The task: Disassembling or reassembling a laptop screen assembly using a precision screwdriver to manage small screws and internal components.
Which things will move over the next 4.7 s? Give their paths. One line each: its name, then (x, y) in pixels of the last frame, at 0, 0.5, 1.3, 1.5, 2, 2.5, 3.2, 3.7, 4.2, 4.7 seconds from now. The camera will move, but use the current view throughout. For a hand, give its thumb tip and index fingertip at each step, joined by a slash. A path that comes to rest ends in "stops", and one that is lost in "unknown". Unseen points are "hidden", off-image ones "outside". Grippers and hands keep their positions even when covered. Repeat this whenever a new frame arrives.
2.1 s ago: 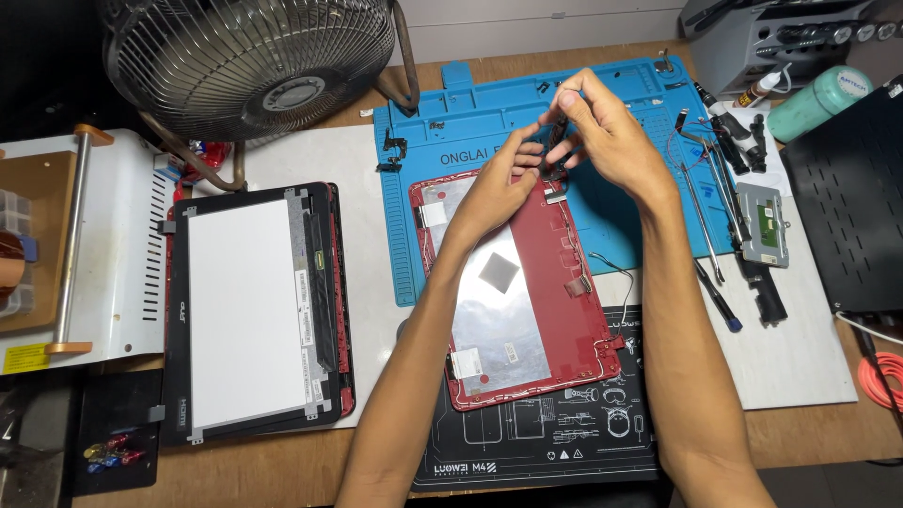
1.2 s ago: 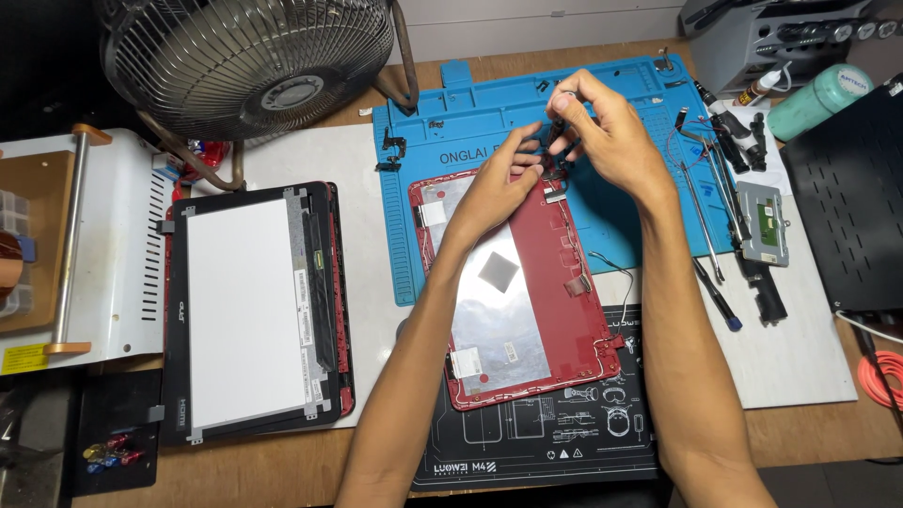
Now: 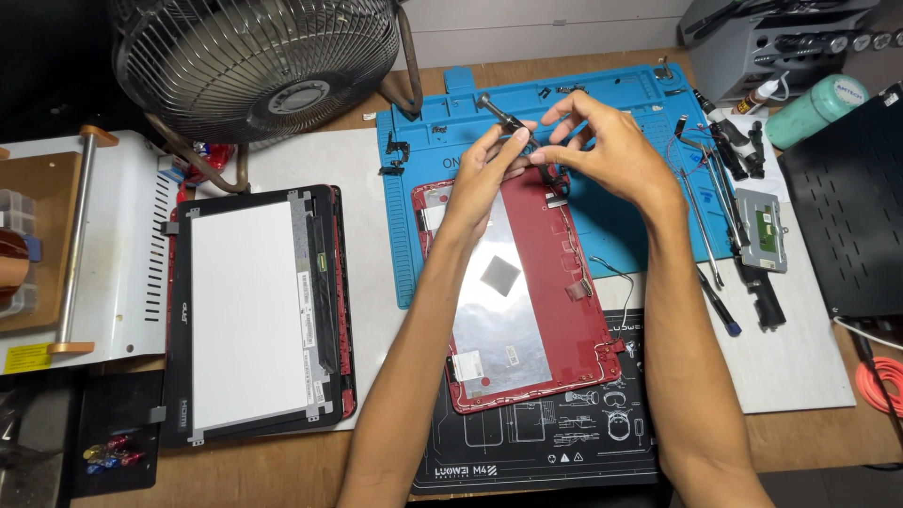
left hand: (523, 134)/(536, 122) (503, 121)/(517, 108) (496, 119)/(513, 108) (496, 118)/(513, 107) (498, 122)/(515, 111) stops
right hand: (532, 161)/(547, 127) (549, 145)/(549, 136) (543, 135)/(546, 135) (544, 134)/(546, 136) (609, 111)/(605, 118) (655, 146)/(653, 145) (656, 148)/(655, 147) (651, 135)/(659, 141) (587, 130)/(586, 139) (562, 160)/(565, 150)

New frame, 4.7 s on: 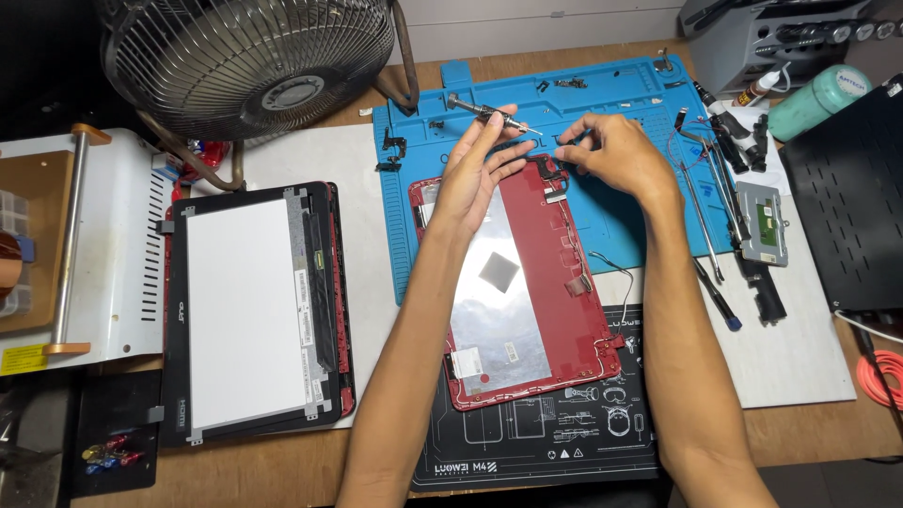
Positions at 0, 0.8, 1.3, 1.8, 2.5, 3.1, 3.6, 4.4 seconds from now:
precision screwdriver: (492, 114) (493, 116) (494, 120) (512, 128) (514, 133) (512, 127) (521, 126) (520, 109)
black metal laptop hinge: (556, 164) (559, 145) (563, 142) (550, 143) (543, 147) (537, 150) (530, 156) (511, 151)
left hand: (498, 117)/(512, 107) (498, 117)/(512, 107) (500, 120)/(513, 112) (521, 129)/(534, 129) (525, 132)/(534, 137) (535, 138)/(536, 152) (522, 142)/(536, 143) (503, 141)/(517, 125)
right hand: (560, 154)/(562, 145) (579, 142)/(573, 130) (586, 136)/(577, 127) (569, 138)/(564, 128) (540, 141)/(546, 140) (528, 157)/(536, 155) (533, 144)/(543, 151) (531, 131)/(532, 137)

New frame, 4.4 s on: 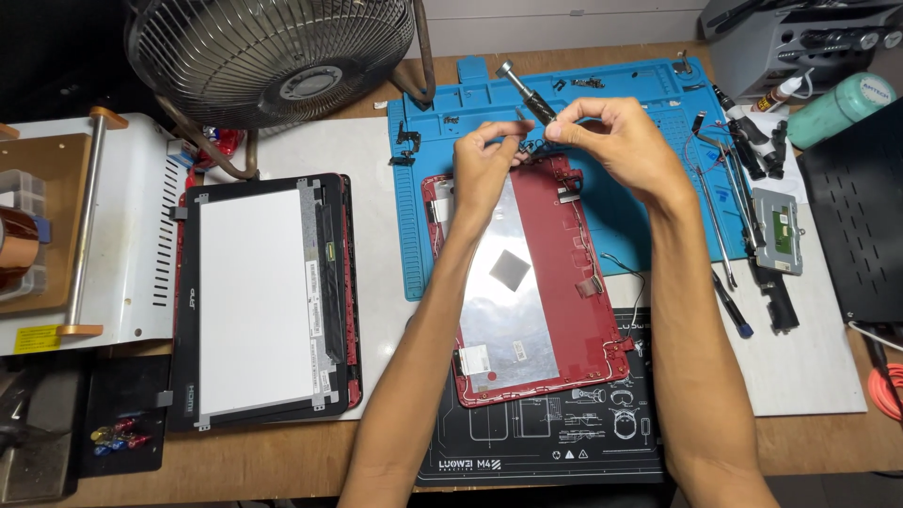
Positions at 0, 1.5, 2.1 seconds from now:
precision screwdriver: (538, 107) (633, 137) (609, 155)
black metal laptop hinge: (526, 150) (407, 139) (409, 139)
left hand: (518, 138)/(533, 123) (390, 135)/(397, 120) (523, 171)/(514, 155)
right hand: (548, 129)/(549, 135) (619, 87)/(625, 108) (584, 173)/(587, 180)

